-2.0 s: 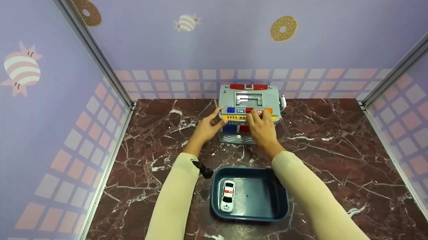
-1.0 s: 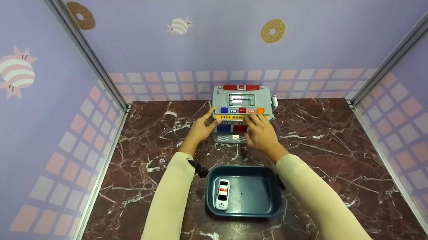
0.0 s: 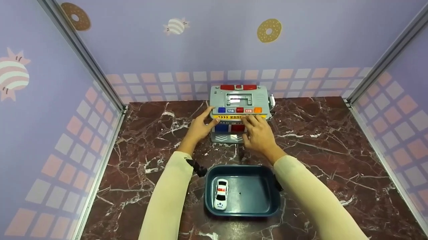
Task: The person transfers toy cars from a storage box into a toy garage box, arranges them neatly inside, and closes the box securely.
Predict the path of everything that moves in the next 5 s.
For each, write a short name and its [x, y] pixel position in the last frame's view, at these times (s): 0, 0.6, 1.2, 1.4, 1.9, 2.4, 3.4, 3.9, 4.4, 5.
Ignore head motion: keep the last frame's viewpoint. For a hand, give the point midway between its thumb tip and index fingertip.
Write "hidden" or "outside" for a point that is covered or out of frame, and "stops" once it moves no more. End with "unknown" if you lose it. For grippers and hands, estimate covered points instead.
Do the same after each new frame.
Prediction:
right hand: [241, 123] [241, 123] [230, 123] [226, 122] [222, 120] [223, 119] [223, 120] [226, 122] [227, 126] [235, 130]

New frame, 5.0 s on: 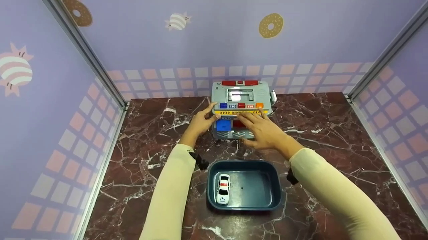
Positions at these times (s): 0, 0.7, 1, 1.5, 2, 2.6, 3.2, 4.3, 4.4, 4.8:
right hand: [237, 125] [247, 132] [246, 137] [241, 149] [234, 164] [223, 181] [217, 183] [221, 184] stops

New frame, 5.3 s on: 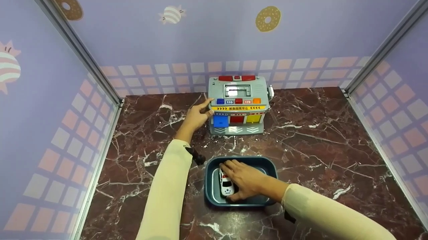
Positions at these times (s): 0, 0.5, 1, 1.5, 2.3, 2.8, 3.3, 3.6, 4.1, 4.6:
white toy police car: [226, 182] [228, 177] [230, 169] [231, 160] [232, 149] [231, 147] [229, 144] [227, 143] [225, 141] [224, 141]
right hand: [221, 178] [224, 174] [226, 166] [227, 156] [228, 147] [228, 144] [227, 141] [225, 141] [223, 138] [221, 138]

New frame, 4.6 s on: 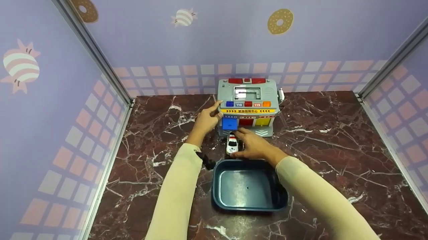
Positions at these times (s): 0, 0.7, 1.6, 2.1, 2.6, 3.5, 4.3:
white toy police car: [232, 143] [232, 140] [229, 138] stops
right hand: [230, 140] [231, 140] [229, 140] [228, 137] [229, 137] [229, 131] [230, 136]

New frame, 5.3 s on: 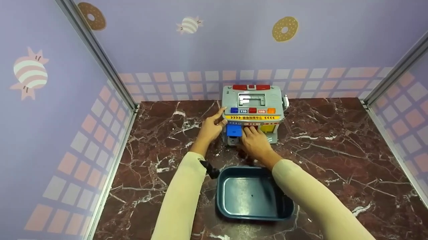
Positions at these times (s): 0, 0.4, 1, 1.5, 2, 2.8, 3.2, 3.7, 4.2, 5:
right hand: [238, 135] [240, 134] [236, 126] [234, 125] [237, 123] [238, 121] [237, 122] [238, 124] stops

